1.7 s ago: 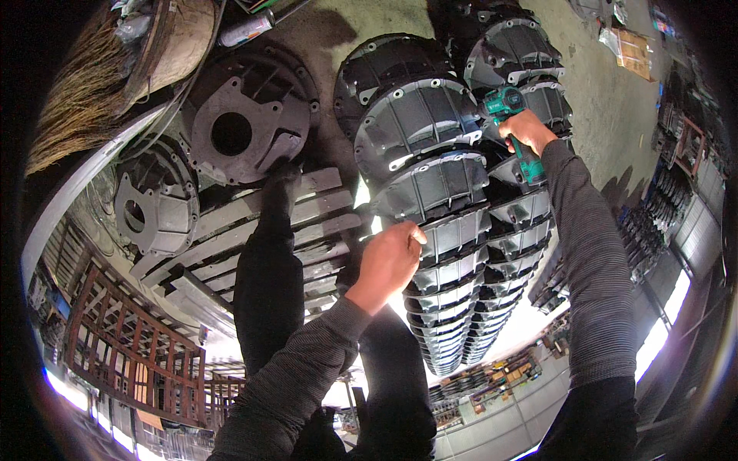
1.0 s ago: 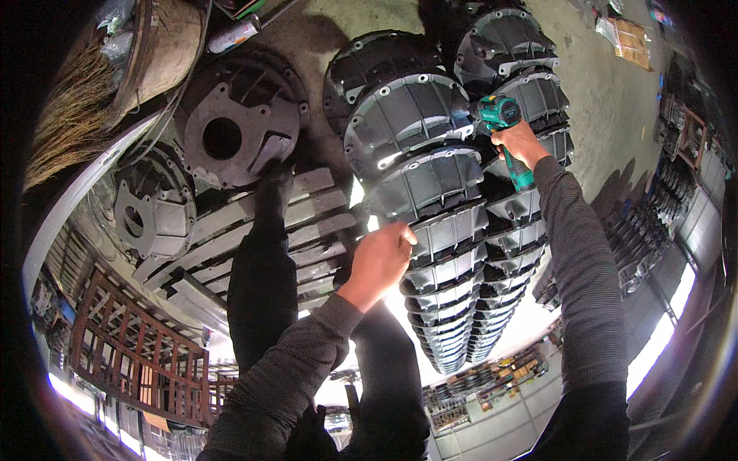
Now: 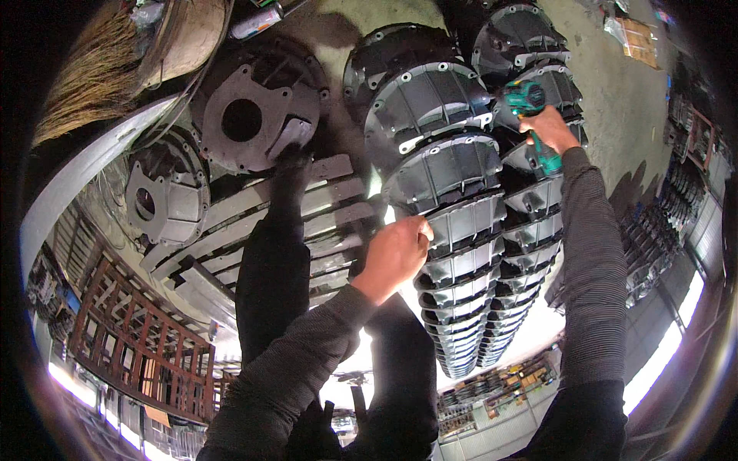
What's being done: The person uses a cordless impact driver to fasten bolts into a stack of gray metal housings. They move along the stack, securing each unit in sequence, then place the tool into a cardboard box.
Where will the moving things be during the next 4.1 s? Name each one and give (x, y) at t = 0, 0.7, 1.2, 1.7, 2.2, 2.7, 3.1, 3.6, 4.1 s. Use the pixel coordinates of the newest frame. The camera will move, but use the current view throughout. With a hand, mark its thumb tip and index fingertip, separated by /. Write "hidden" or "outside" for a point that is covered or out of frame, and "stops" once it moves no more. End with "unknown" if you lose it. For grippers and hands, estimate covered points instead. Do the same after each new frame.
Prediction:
teal cordless impact driver: (532, 115) (446, 153) (441, 150) (434, 141) (436, 138) (430, 141) (409, 71) (394, 62) (395, 63)
left hand: (422, 236)/(426, 240) (423, 229)/(428, 233) (417, 225)/(422, 229) (416, 218)/(422, 221) (417, 223)/(425, 228) (414, 235)/(415, 235) (411, 245)/(407, 243) (413, 237)/(410, 236) (424, 228)/(419, 231)
right hand: (520, 124)/(524, 128) (430, 166)/(431, 163) (425, 161)/(426, 159) (425, 159)/(439, 154) (429, 154)/(438, 152) (422, 157)/(432, 159) (391, 87)/(398, 93) (379, 76)/(389, 82) (379, 76)/(389, 81)

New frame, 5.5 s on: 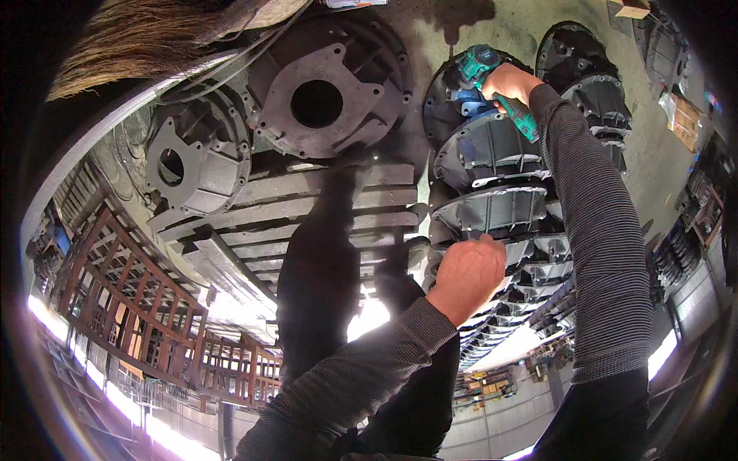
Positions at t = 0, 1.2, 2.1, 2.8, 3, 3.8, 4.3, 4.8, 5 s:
teal cordless impact driver: (490, 78) (571, 76) (568, 102) (569, 92) (568, 94) (566, 93) (567, 95) (550, 234) (469, 342)
left hand: (492, 262)/(487, 262) (490, 259)/(486, 256) (503, 254)/(499, 253) (505, 244)/(504, 239) (505, 241)/(505, 236) (506, 247)/(508, 238) (503, 251)/(499, 248) (406, 230)/(407, 228) (267, 240)/(268, 238)
right hand: (486, 96)/(492, 94) (553, 79)/(556, 85) (555, 97)/(554, 103) (559, 100)/(559, 102) (559, 102)/(561, 104) (557, 100)/(558, 102) (560, 101)/(561, 101) (543, 246)/(547, 245) (461, 360)/(461, 357)

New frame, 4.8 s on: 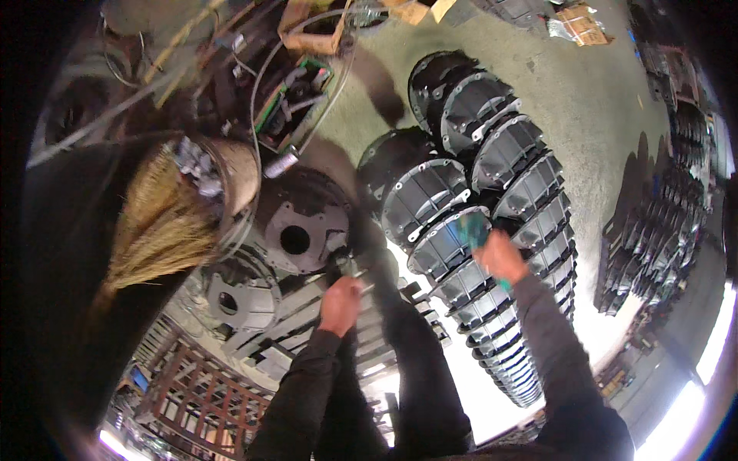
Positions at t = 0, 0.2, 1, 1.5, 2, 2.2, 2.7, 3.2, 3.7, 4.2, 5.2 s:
teal cordless impact driver: (480, 240) (488, 354) (459, 311) (486, 244) (583, 175) (621, 129) (645, 62) (607, 44) (585, 35) (590, 25) (590, 25)
small clear plastic bag: hidden hidden (594, 23) (594, 23) (594, 23) (594, 23) (594, 23) (594, 23) (594, 23) (583, 13) (652, 39)
left hand: (357, 290)/(359, 289) (277, 315)/(279, 315) (204, 90)/(208, 108) outside outside outside (586, 45)/(583, 46) (631, 103)/(629, 111) (636, 118)/(636, 127) (632, 104)/(631, 112) (652, 109)/(645, 110)
right hand: (476, 252)/(485, 248) (487, 372)/(488, 369) (438, 316)/(442, 311) (472, 245)/(469, 252) (579, 166)/(579, 174) (618, 122)/(614, 129) (642, 56)/(637, 56) (604, 38)/(601, 39) (586, 33)/(583, 37) (582, 14)/(581, 12) (650, 39)/(648, 40)

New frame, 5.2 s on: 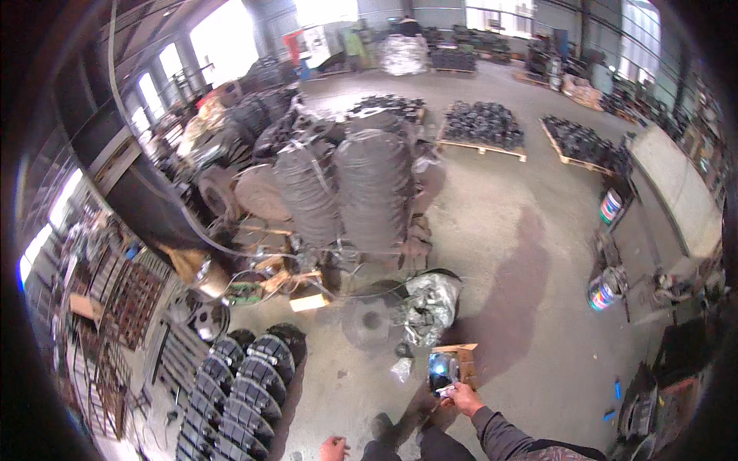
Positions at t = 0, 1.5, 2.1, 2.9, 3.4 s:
small clear plastic bag: (445, 392) outside outside (404, 436) (449, 387)
left hand: (344, 438)/(345, 437) outside outside outside outside
right hand: (446, 392)/(444, 393) outside outside (407, 433)/(408, 435) (449, 387)/(451, 386)

